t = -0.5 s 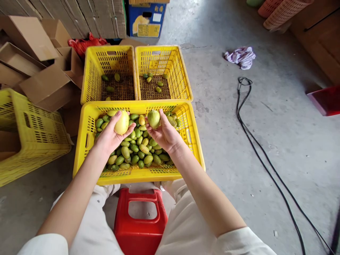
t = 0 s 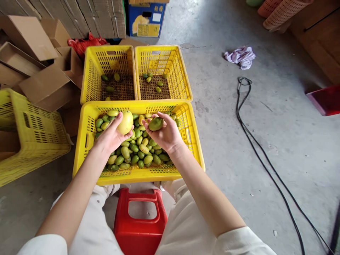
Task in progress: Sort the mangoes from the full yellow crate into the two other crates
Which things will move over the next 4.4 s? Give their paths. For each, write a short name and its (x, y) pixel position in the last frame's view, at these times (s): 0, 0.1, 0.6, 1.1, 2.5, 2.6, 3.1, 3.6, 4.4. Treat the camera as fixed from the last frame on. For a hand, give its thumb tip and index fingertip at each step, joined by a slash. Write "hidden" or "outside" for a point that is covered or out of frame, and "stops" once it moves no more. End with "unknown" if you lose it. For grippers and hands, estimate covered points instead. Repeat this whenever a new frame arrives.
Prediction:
large yellow mango: (125, 123) (126, 122) (122, 122) (125, 121) (132, 120) (129, 121) (126, 119) (123, 120) (127, 120)
small green mango: (156, 124) (156, 124) (154, 123) (154, 118) (150, 115) (150, 116) (152, 121) (153, 120) (155, 117)
left hand: (124, 106)/(126, 116) (123, 105)/(127, 115) (115, 109)/(126, 114) (123, 111)/(124, 112) (128, 115)/(131, 115) (128, 114)/(130, 114) (123, 111)/(125, 112) (126, 113)/(126, 113) (121, 111)/(130, 114)
right hand: (155, 109)/(157, 115) (155, 110)/(157, 115) (149, 108)/(155, 112) (146, 110)/(149, 115) (151, 108)/(152, 109) (152, 108)/(150, 108) (148, 108)/(148, 111) (149, 108)/(150, 112) (154, 101)/(150, 112)

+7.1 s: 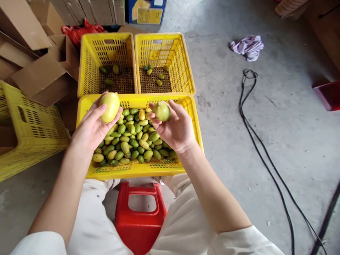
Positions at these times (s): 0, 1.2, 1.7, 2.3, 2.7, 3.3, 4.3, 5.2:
large yellow mango: (109, 107) (107, 122) (103, 120) (95, 122) (98, 124) (100, 123) (103, 124) (105, 120)
small green mango: (161, 111) (166, 123) (176, 121) (175, 123) (171, 122) (168, 125) (173, 117) (175, 118)
left hand: (109, 102)/(106, 97) (103, 106)/(105, 115) (106, 111)/(97, 108) (85, 97)/(95, 109) (95, 105)/(102, 112) (104, 107)/(102, 111) (115, 119)/(110, 117) (102, 105)/(109, 113)
right hand: (165, 97)/(161, 104) (163, 113)/(165, 115) (178, 102)/(172, 111) (175, 102)/(173, 113) (168, 104)/(165, 113) (159, 110)/(165, 113) (170, 103)/(169, 110) (179, 96)/(170, 110)

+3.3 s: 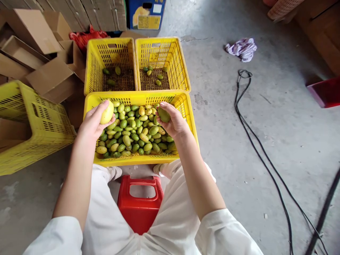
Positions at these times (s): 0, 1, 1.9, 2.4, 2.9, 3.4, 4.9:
large yellow mango: (107, 112) (109, 112) (110, 110) (114, 111) (112, 113) (111, 112) (106, 111)
small green mango: (164, 114) (168, 108) (170, 108) (164, 110) (163, 114) (161, 116) (164, 113)
left hand: (110, 98)/(108, 102) (120, 108)/(115, 107) (109, 97)/(114, 104) (114, 100)/(112, 101) (111, 96)/(116, 103) (116, 103)/(111, 103) (103, 96)/(111, 103)
right hand: (156, 100)/(161, 104) (165, 95)/(165, 102) (172, 89)/(165, 101) (161, 97)/(164, 100) (152, 101)/(158, 105) (152, 102)/(156, 105) (165, 90)/(158, 105)

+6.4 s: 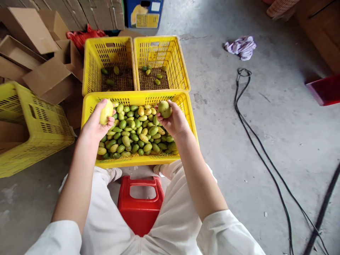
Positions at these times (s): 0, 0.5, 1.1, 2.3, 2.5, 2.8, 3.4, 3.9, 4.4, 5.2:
large yellow mango: (106, 112) (110, 115) (120, 115) (117, 73) stops
small green mango: (165, 109) (165, 109) (162, 112) (154, 65) stops
large green mango: hidden hidden hidden hidden hidden hidden hidden (126, 122) (117, 124) (119, 121)
olive-green mango: hidden hidden hidden hidden hidden hidden hidden (153, 117) (160, 116) (156, 117)
left hand: (107, 95)/(111, 104) (107, 103)/(116, 104) (123, 110)/(122, 109) (118, 140)/(115, 138) (121, 143)/(118, 140) (118, 142)/(115, 140) (121, 140)/(117, 139) (124, 117)/(128, 119) (118, 111)/(120, 113) (119, 110)/(119, 111)
right hand: (164, 94)/(161, 102) (162, 93)/(163, 102) (165, 104)/(155, 108) (153, 114)/(150, 110) (151, 115)/(149, 109) (150, 116)/(150, 110) (153, 119)/(152, 113) (148, 118)/(149, 116) (156, 104)/(158, 108) (156, 107)/(152, 109)

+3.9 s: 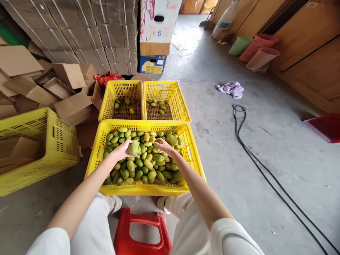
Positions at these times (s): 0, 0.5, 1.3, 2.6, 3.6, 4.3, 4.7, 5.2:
olive-green mango: (159, 144) (166, 145) (162, 145) (161, 140) (159, 142) stops
left hand: (133, 142)/(136, 144) (130, 138)/(132, 140) (131, 137)/(131, 138) (130, 134)/(133, 139) (136, 138)/(136, 139) (131, 135)/(135, 140) (130, 132)/(135, 139) (132, 133)/(135, 136)
right hand: (154, 145)/(155, 143) (163, 135)/(165, 138) (162, 136)/(159, 137) (158, 128)/(158, 137) (152, 132)/(156, 136) (156, 131)/(153, 135) (151, 131)/(157, 136) (154, 129)/(151, 136)

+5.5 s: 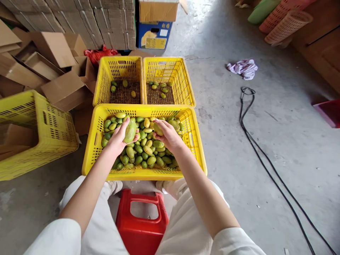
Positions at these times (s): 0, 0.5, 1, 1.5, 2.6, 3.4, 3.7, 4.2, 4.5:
left hand: (130, 117)/(134, 125) (132, 117)/(134, 120) (130, 118)/(132, 123) (129, 117)/(136, 121) (131, 118)/(131, 122) (138, 123)/(131, 124) (132, 118)/(132, 122) (128, 118)/(133, 125) (131, 120)/(132, 125)
right hand: (151, 117)/(154, 122) (162, 110)/(163, 121) (158, 111)/(158, 119) (161, 112)/(159, 121) (161, 113)/(157, 120) (163, 107)/(159, 122) (163, 106)/(156, 121) (151, 111)/(159, 122) (156, 111)/(155, 123)

